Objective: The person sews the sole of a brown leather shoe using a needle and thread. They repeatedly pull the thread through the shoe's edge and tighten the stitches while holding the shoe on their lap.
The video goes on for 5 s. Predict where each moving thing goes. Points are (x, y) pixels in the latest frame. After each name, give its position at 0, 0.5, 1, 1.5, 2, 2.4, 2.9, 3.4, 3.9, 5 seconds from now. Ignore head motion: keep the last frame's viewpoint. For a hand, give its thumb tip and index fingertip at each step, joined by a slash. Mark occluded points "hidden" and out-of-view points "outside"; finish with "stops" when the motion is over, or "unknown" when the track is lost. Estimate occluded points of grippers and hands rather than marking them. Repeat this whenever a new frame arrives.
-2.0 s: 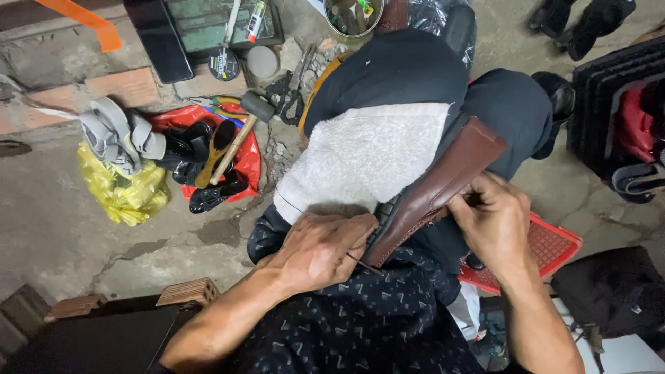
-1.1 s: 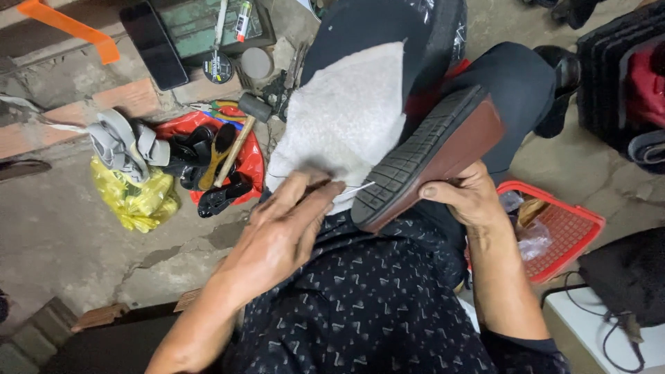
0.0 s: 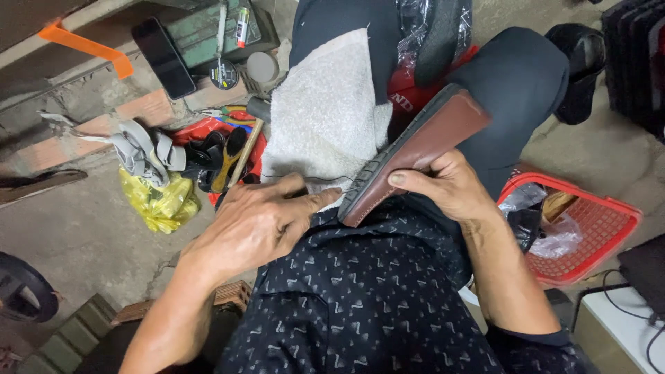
brown leather shoe: (414, 152) (422, 150) (425, 138) (415, 133) (408, 145) (401, 145) (399, 146) (404, 163) (408, 162) (408, 159)
sewing awl needle: (341, 193) (348, 192) (351, 184) (353, 174) (344, 175) (337, 179) hidden hidden hidden hidden
dark sewing thread: (324, 179) (324, 179) (324, 179) (376, 159) (424, 140) (461, 126) (415, 137) hidden hidden hidden
left hand: (294, 215)/(337, 202) (292, 218)/(343, 200) (322, 216)/(357, 189) (328, 190)/(351, 182) (288, 190)/(338, 178) (277, 203)/(329, 185) (284, 203)/(330, 185) (278, 198)/(291, 205) (307, 198)/(342, 204) (322, 194)/(338, 194)
right hand: (393, 179)/(386, 173) (396, 183)/(379, 181) (386, 173)/(391, 187) (394, 164)/(379, 151) (585, 156)/(581, 155) (457, 158)/(458, 143) (460, 151)/(446, 136) (416, 179)/(394, 172) (399, 174)/(381, 168) (410, 169)/(388, 155)

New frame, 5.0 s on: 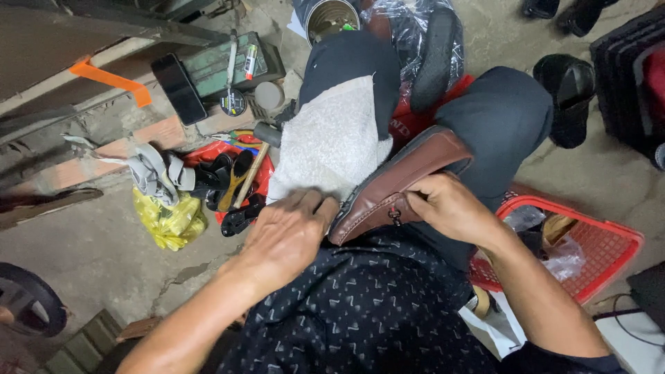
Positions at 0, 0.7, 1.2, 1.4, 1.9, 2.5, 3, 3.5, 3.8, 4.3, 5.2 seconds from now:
brown leather shoe: (398, 184) (388, 165) (396, 170) (394, 170) (393, 171) (391, 172) (392, 177) (396, 175) (397, 176) (389, 179) (381, 172)
sewing awl needle: hidden (312, 188) (329, 196) (325, 194) (297, 195) (298, 208) (327, 207) (332, 203) (263, 199) (293, 206) (295, 198)
dark sewing thread: hidden hidden hidden hidden (314, 195) (304, 200) (328, 204) (334, 202) (309, 198) (313, 192) (292, 200)
left hand: (316, 217)/(333, 216) (321, 194)/(283, 195) (334, 206)/(314, 204) (337, 202)/(303, 201) (293, 201)/(272, 229) (285, 226)/(273, 216) (325, 212)/(326, 210) (345, 213)/(312, 213) (293, 216)/(248, 212) (315, 217)/(283, 206) (307, 201)/(313, 196)
right hand: (401, 193)/(380, 180) (400, 180)/(382, 168) (416, 188)/(392, 173) (411, 185)/(387, 169) (425, 166)/(410, 162) (332, 240)/(338, 194) (335, 243)/(339, 195) (334, 245)/(344, 199) (338, 243)/(344, 194) (420, 211)/(423, 197) (306, 199)/(307, 184)

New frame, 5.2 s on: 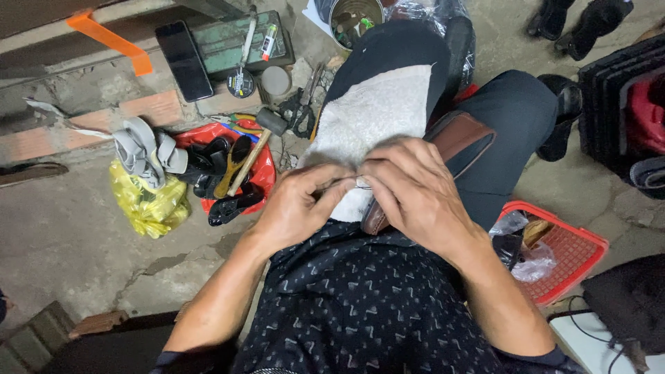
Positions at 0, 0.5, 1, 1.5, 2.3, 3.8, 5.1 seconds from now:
brown leather shoe: (434, 161) (431, 170) (425, 175) (428, 169) (437, 179) (425, 168) (425, 176)
sewing awl needle: (338, 182) (343, 192) (349, 202) (354, 212) (376, 235) hidden (349, 172)
dark sewing thread: (355, 181) (336, 200) (336, 186) (339, 181) (338, 178) (338, 185) hidden
left hand: (352, 186)/(355, 181) (287, 226)/(265, 261) (290, 191)/(282, 188) (353, 215)/(377, 188) (380, 204)/(386, 200) (138, 146)/(133, 144) (376, 189)/(359, 211)
right hand: (362, 181)/(364, 166) (368, 213)/(376, 183) (450, 214)/(451, 218) (590, 145)/(599, 140) (440, 181)/(434, 192) (514, 157)/(524, 152) (451, 187)/(453, 183)

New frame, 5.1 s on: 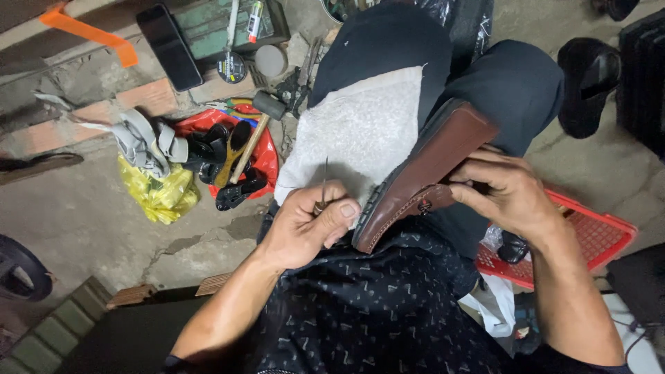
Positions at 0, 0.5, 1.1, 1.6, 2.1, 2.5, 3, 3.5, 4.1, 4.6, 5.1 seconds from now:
brown leather shoe: (422, 175) (425, 168) (441, 196) (436, 171) (432, 170) (429, 171) (428, 172) (418, 186) (428, 158) (424, 161) (407, 175)
sewing awl needle: (324, 187) (304, 172) (348, 77) (276, 173) (325, 164) (359, 230) (353, 227) (345, 226) hidden hidden (336, 204)
white towel: (353, 133) (353, 133) (378, 130) (356, 101) stops
left hand: (352, 207)/(336, 228) (346, 160)/(355, 172) (397, 61)/(379, 62) (297, 166)/(299, 153) (318, 190)/(323, 167) (319, 257)/(342, 233) (315, 245)/(344, 226) (312, 242)/(341, 225) (318, 259)/(358, 213) (333, 249)/(361, 215) (272, 222)/(328, 203)
right hand: (447, 191)/(450, 185) (464, 152)/(456, 162) (422, 223)/(418, 223) (416, 199)/(413, 187) (414, 194)/(413, 185) (418, 199)/(412, 185) (415, 197)/(410, 186) (400, 213)/(386, 207) (388, 197)/(382, 207) (383, 199)/(374, 206) (558, 180)/(563, 182)

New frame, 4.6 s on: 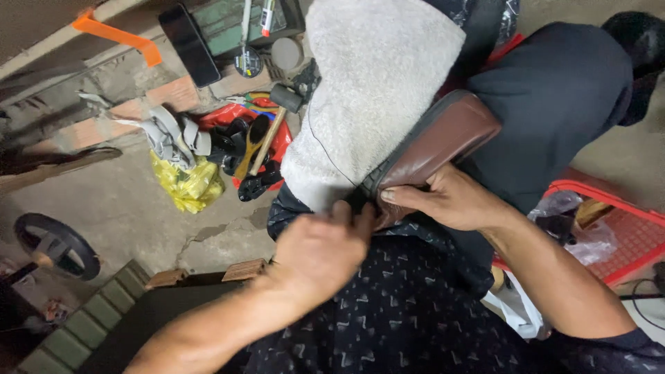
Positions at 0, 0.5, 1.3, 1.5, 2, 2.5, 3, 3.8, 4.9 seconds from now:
brown leather shoe: (433, 154) (416, 170) (411, 169) (410, 169) (408, 178) (412, 183) (416, 178) (415, 186) (410, 180)
sewing awl needle: hidden (340, 197) (339, 196) (336, 198) (328, 202) hidden hidden hidden (352, 193)
dark sewing thread: (326, 154) (328, 155) (320, 157) (457, 176) (332, 155) (339, 150) (334, 142) (323, 158) (326, 151)
left hand: (339, 241)/(368, 209) (278, 214)/(332, 196) (285, 212)/(324, 211) (282, 218)/(319, 218) (309, 208)/(326, 213) (303, 211)/(331, 206) (309, 228)/(324, 225) (288, 224)/(339, 214) (312, 206)/(334, 214)
right hand: (387, 193)/(379, 199) (584, 175)/(590, 177) (525, 201)/(506, 204) (498, 162)/(489, 157) (407, 194)/(393, 196) (407, 192)/(393, 188) (409, 198)/(395, 189) (571, 207)/(567, 199) (429, 185)/(414, 179)

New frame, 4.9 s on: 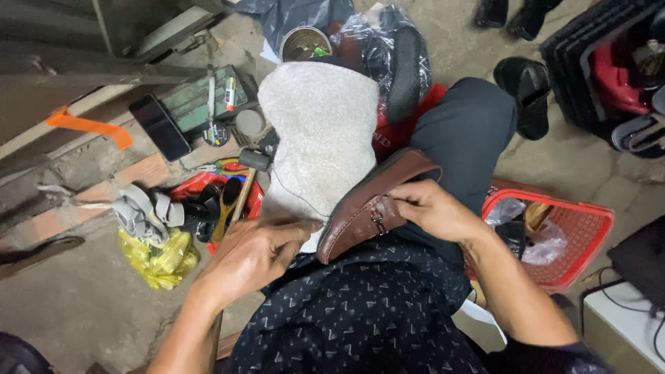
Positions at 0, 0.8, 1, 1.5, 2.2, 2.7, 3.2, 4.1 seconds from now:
sewing awl needle: (324, 223) hidden hidden hidden (281, 222) (270, 220) (323, 234) (259, 238)
dark sewing thread: (295, 195) (296, 192) (296, 191) (294, 199) (304, 200) (305, 200) (298, 197) (304, 236)
left hand: (291, 242)/(312, 246) (305, 248)/(325, 244) (299, 255)/(327, 239) (303, 251)/(323, 245) (300, 234)/(262, 236) (289, 234)/(271, 241) (330, 232)/(328, 207) (274, 253)/(257, 278)
right hand: (389, 205)/(376, 203) (379, 210)/(362, 202) (380, 213)/(363, 202) (377, 213)/(366, 205) (384, 211)/(378, 212) (402, 189)/(407, 191) (345, 239)/(356, 199) (310, 274)/(319, 224)

